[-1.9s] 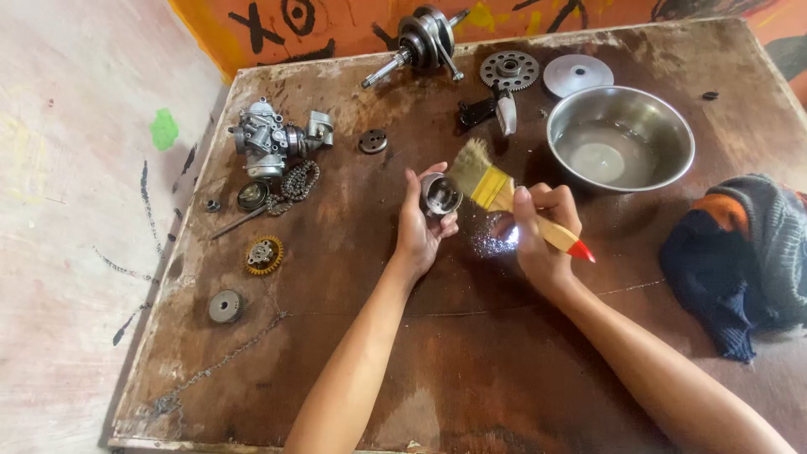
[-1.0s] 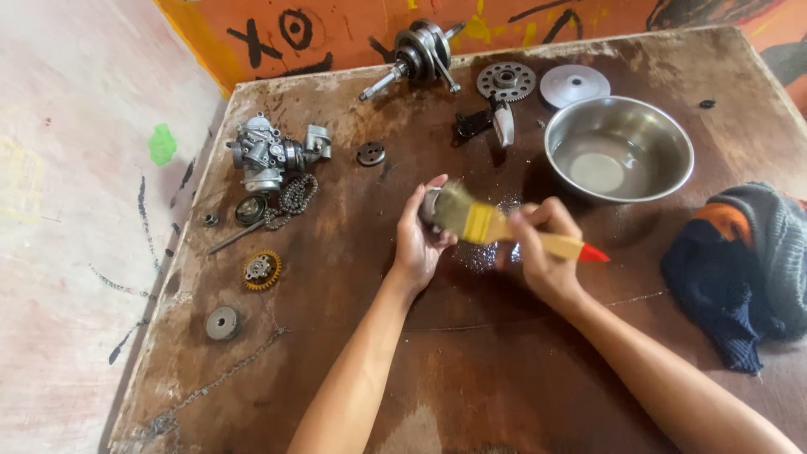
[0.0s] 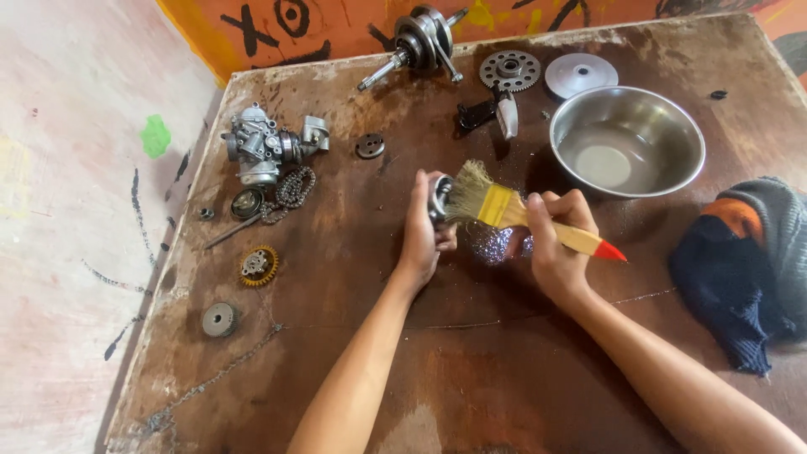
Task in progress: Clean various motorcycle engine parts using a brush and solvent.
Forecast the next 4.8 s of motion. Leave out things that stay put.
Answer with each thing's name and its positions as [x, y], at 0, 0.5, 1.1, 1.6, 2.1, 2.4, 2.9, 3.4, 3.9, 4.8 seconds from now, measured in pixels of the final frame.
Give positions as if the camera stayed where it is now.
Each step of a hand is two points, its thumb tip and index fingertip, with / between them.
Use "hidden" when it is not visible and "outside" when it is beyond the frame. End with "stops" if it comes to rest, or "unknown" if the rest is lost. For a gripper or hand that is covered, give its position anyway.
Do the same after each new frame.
paintbrush with red-tipped wooden handle: [527, 216] [523, 213] [486, 262] [507, 238] [520, 219] [511, 225] [512, 218] [509, 229] [521, 217] [498, 237]
small metal piston: [441, 201] [443, 209] [433, 199] [435, 206] [440, 206] [434, 207] [439, 203] [435, 205] [438, 208] [423, 207]
left hand: [418, 180]/[448, 179] [404, 179]/[447, 185] [382, 178]/[438, 198] [390, 174]/[438, 174] [408, 175]/[444, 178] [389, 180]/[446, 191] [408, 179]/[451, 188] [394, 173]/[440, 183] [397, 176]/[440, 182] [375, 193]/[441, 213]
right hand: [525, 207]/[536, 222] [517, 216]/[527, 226] [491, 243]/[495, 255] [518, 219]/[529, 232] [525, 206]/[536, 221] [511, 221]/[526, 233] [513, 214]/[524, 226] [511, 220]/[524, 233] [515, 218]/[528, 232] [507, 220]/[523, 231]

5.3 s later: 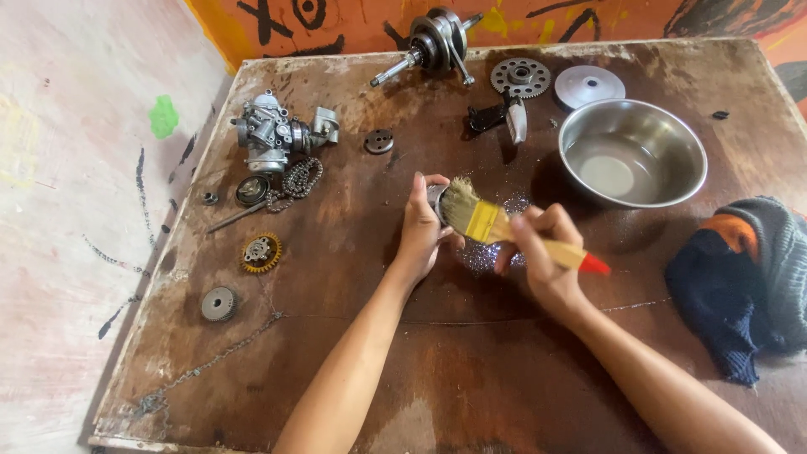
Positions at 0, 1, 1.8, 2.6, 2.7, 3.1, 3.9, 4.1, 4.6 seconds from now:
paintbrush with red-tipped wooden handle: [513, 231] [517, 238] [530, 223] [521, 235] [510, 246] [521, 237] [515, 242] stops
left hand: [417, 177]/[448, 183] [408, 175]/[450, 178] [420, 173]/[445, 184] [400, 177]/[459, 189] [395, 176]/[457, 196] [411, 177]/[463, 190] [419, 176]/[448, 185] [396, 176]/[439, 190] [414, 178]/[452, 179]

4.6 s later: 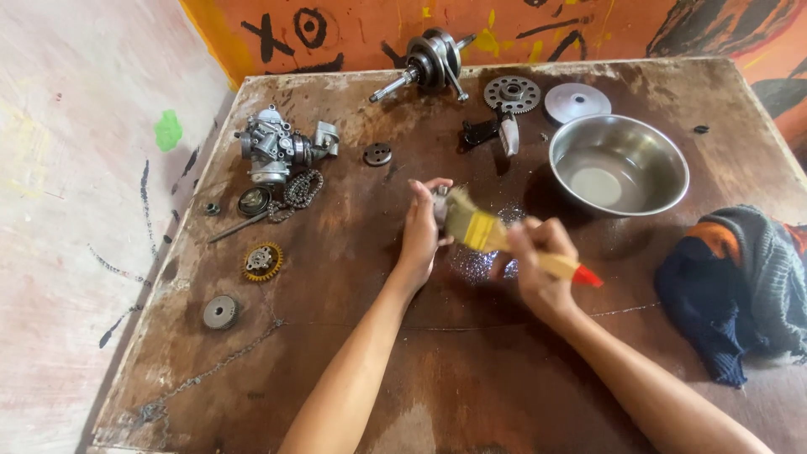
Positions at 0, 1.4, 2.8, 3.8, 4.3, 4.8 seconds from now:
paintbrush with red-tipped wooden handle: [511, 242] [675, 163] [505, 235] [500, 245] [510, 233] [510, 224]
small metal piston: [441, 207] [438, 200] [436, 201] [435, 195] [432, 199] [431, 192]
left hand: [414, 183]/[450, 185] [418, 180]/[449, 190] [407, 180]/[433, 170] [416, 175]/[437, 176] [417, 180]/[423, 181] [409, 177]/[428, 166]
right hand: [518, 227]/[529, 240] [676, 135]/[686, 150] [515, 216]/[527, 230] [496, 228]/[511, 240] [505, 218]/[517, 231] [505, 222]/[517, 234]

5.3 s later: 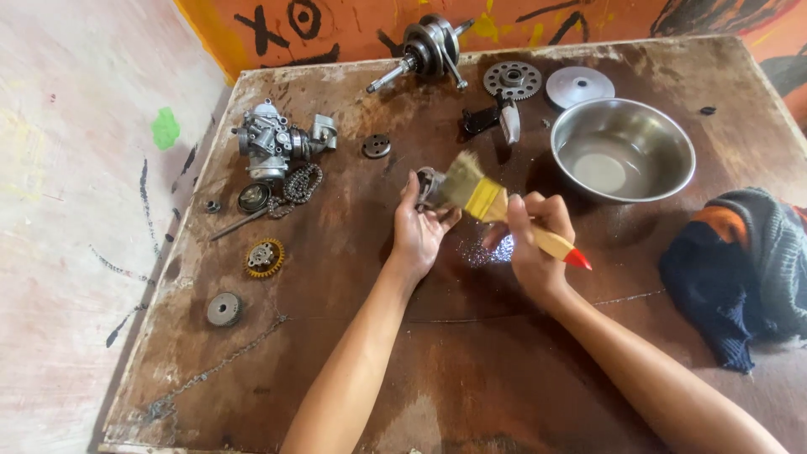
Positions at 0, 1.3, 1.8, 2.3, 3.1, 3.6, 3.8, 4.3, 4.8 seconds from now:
paintbrush with red-tipped wooden handle: [511, 213] [489, 233] [493, 237] [493, 236] [518, 206] [520, 211] [520, 208] [512, 208] [513, 208]
left hand: [408, 175]/[428, 181] [416, 180]/[432, 174] [412, 181]/[430, 180] [416, 181]/[424, 177] [427, 181]/[435, 176] [419, 174]/[436, 179] [414, 172]/[439, 179] [415, 178]/[441, 179] [404, 178]/[419, 164]
right hand: [511, 212]/[519, 222] [494, 217]/[505, 221] [494, 222]/[508, 225] [490, 222]/[500, 226] [500, 196]/[493, 181] [507, 196]/[494, 181] [504, 197]/[490, 182] [498, 197]/[487, 178] [497, 200]/[485, 183]

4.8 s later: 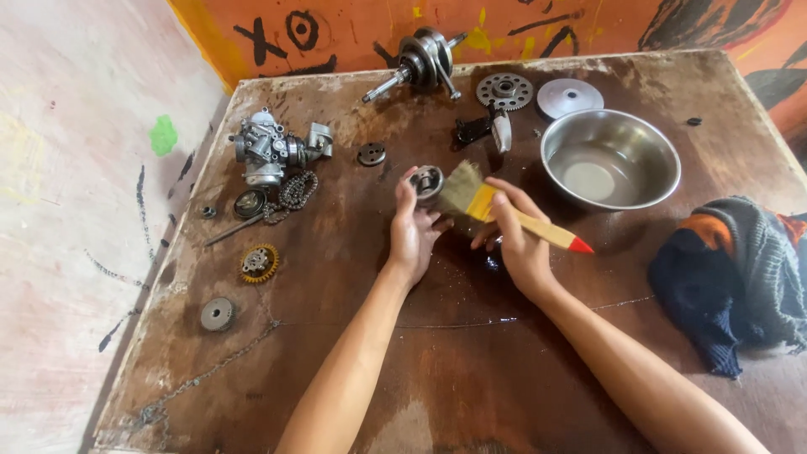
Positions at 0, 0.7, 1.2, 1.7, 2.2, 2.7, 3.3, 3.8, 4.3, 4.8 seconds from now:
paintbrush with red-tipped wooden handle: [509, 212] [511, 215] [507, 221] [509, 217] [512, 217] [508, 217] [500, 225] [491, 232] [493, 236] [501, 231]
small metal piston: [426, 182] [426, 190] [423, 192] [426, 190] [426, 199] [425, 191] [419, 196] stops
right hand: [493, 205]/[482, 188] [494, 207]/[482, 190] [487, 213]/[475, 197] [489, 212]/[481, 193] [494, 208]/[482, 191] [488, 210]/[479, 191] [492, 204]/[482, 185] [482, 212]/[476, 189] stops

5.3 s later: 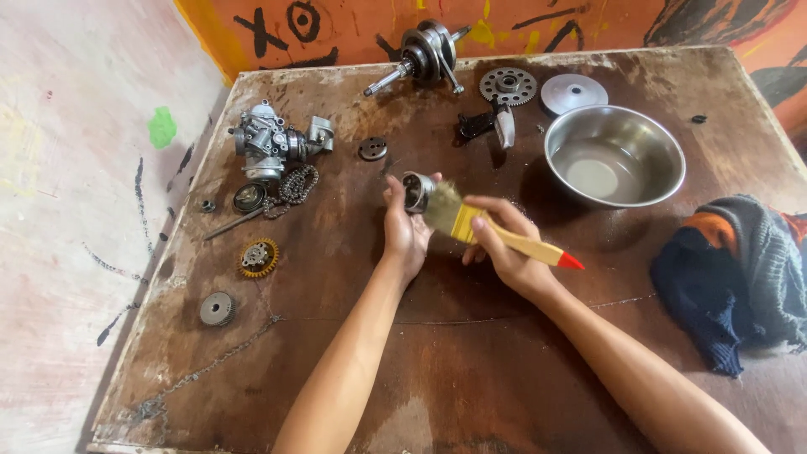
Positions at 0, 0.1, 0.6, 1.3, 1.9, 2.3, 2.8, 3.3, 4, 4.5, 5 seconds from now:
paintbrush with red-tipped wooden handle: [496, 232] [505, 214] [508, 217] [502, 219] [494, 232] [509, 215] [516, 214] [501, 231] [550, 216] [513, 195] [484, 200]
small metal piston: [419, 193] [421, 186] [424, 191] [424, 193] [421, 188] [425, 184] [431, 195] [436, 202] [450, 207] [488, 182] [461, 181]
left hand: [388, 179]/[426, 177] [395, 177]/[418, 175] [420, 178]/[423, 173] [399, 175]/[429, 172] [399, 176]/[425, 161] [412, 175]/[425, 172] [402, 177]/[431, 180] [435, 184]/[440, 179] [455, 191]/[448, 194] [480, 166]/[478, 166] [452, 169]/[445, 156]
right hand: [473, 223]/[466, 202] [485, 207]/[481, 186] [497, 201]/[493, 180] [479, 219]/[473, 199] [485, 209]/[494, 200] [489, 206]/[496, 197] [506, 199]/[510, 193] [497, 206]/[506, 198] [521, 195]/[526, 186] [506, 186]/[521, 174] [458, 184]/[478, 176]

